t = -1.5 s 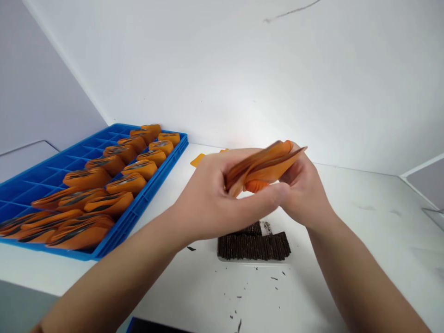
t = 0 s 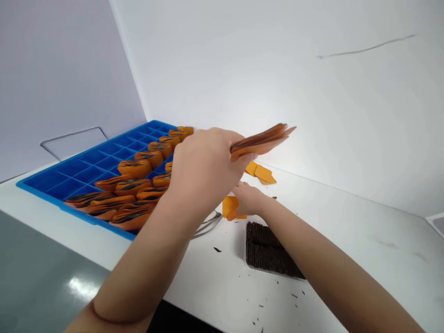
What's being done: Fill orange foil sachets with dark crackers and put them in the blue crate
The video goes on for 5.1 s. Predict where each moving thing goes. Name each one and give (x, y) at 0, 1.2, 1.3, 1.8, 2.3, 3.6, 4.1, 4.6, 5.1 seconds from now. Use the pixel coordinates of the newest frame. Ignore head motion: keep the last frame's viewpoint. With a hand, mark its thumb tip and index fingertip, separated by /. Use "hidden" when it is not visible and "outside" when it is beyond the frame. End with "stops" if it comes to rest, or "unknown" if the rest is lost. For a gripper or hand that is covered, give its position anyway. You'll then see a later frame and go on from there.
stack of orange sachets: (262, 142) (296, 181) (307, 186) (299, 184) (274, 184) (275, 207) (272, 206) (302, 187) (299, 184)
left hand: (253, 152)/(241, 157) (298, 208)/(277, 206) (308, 213)/(280, 207) (275, 195)/(283, 198) (270, 194)/(268, 193) (267, 209)/(271, 197) (271, 212)/(263, 207) (300, 197)/(294, 190) (309, 198)/(296, 184)
right hand: (234, 209)/(231, 190) (304, 194)/(323, 185) (306, 204)/(334, 178) (300, 202)/(346, 157) (284, 192)/(274, 169) (281, 215)/(270, 202) (280, 214)/(273, 209) (297, 196)/(294, 190) (308, 201)/(301, 193)

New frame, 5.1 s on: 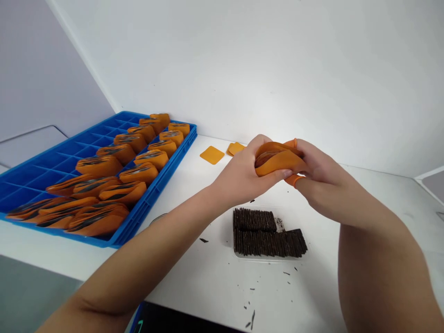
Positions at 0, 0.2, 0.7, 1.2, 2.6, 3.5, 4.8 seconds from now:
stack of orange sachets: (279, 160) (286, 159) (294, 142) (304, 141) (322, 165) (342, 154) (323, 148)
left hand: (290, 174)/(275, 160) (293, 171)/(282, 150) (311, 175)/(297, 154) (303, 187)/(297, 163) (342, 213)/(307, 189) (367, 186)/(363, 168) (336, 172)/(362, 108)
right hand: (290, 178)/(282, 170) (294, 176)/(284, 147) (320, 141)/(318, 156) (342, 141)/(352, 128) unknown

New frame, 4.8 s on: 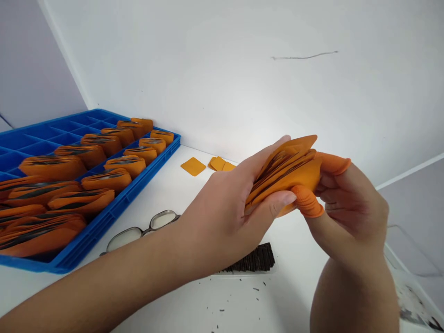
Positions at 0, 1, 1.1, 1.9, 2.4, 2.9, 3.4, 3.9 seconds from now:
stack of orange sachets: (284, 174) (287, 178) (288, 176) (277, 165) (272, 157) (292, 170) (275, 156) (289, 148)
flat orange sachet: hidden hidden hidden (334, 140) (337, 178) (310, 196) (323, 172) (337, 167)
left hand: (291, 193)/(306, 150) (273, 193)/(289, 134) (275, 192)/(288, 130) (277, 175)/(273, 132) (273, 169)/(278, 120) (282, 182)/(291, 148) (312, 185)/(310, 123) (263, 168)/(284, 124)
right hand: (288, 193)/(301, 157) (328, 157)/(320, 159) (331, 157)/(322, 157) (344, 154)/(337, 158) (383, 175)/(427, 169) (333, 188)/(371, 170) (357, 162)/(345, 172) (302, 172)/(282, 175)

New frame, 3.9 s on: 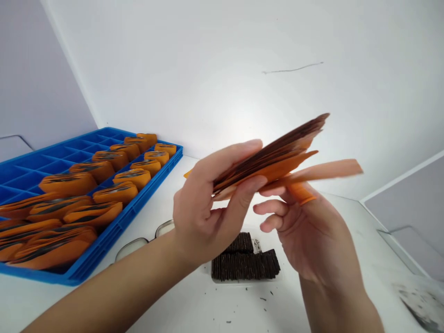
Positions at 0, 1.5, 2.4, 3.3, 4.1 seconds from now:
stack of orange sachets: (271, 159) (263, 166) (249, 175) (241, 208) (271, 188)
flat orange sachet: (326, 171) (283, 180) hidden (195, 185) (195, 185)
right hand: (291, 178)/(274, 181) (240, 217)/(232, 224) (246, 207)/(254, 200) (244, 213)/(243, 211) (265, 197)/(260, 187)

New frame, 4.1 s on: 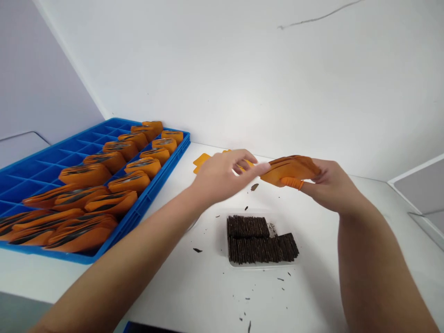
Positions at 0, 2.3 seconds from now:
stack of orange sachets: (290, 170) (294, 183)
flat orange sachet: (198, 170) (284, 155)
flat orange sachet: (201, 160) (321, 152)
left hand: (261, 160)/(252, 166) (260, 169)/(259, 182)
right hand: (284, 180)/(277, 170) (296, 198)/(296, 177)

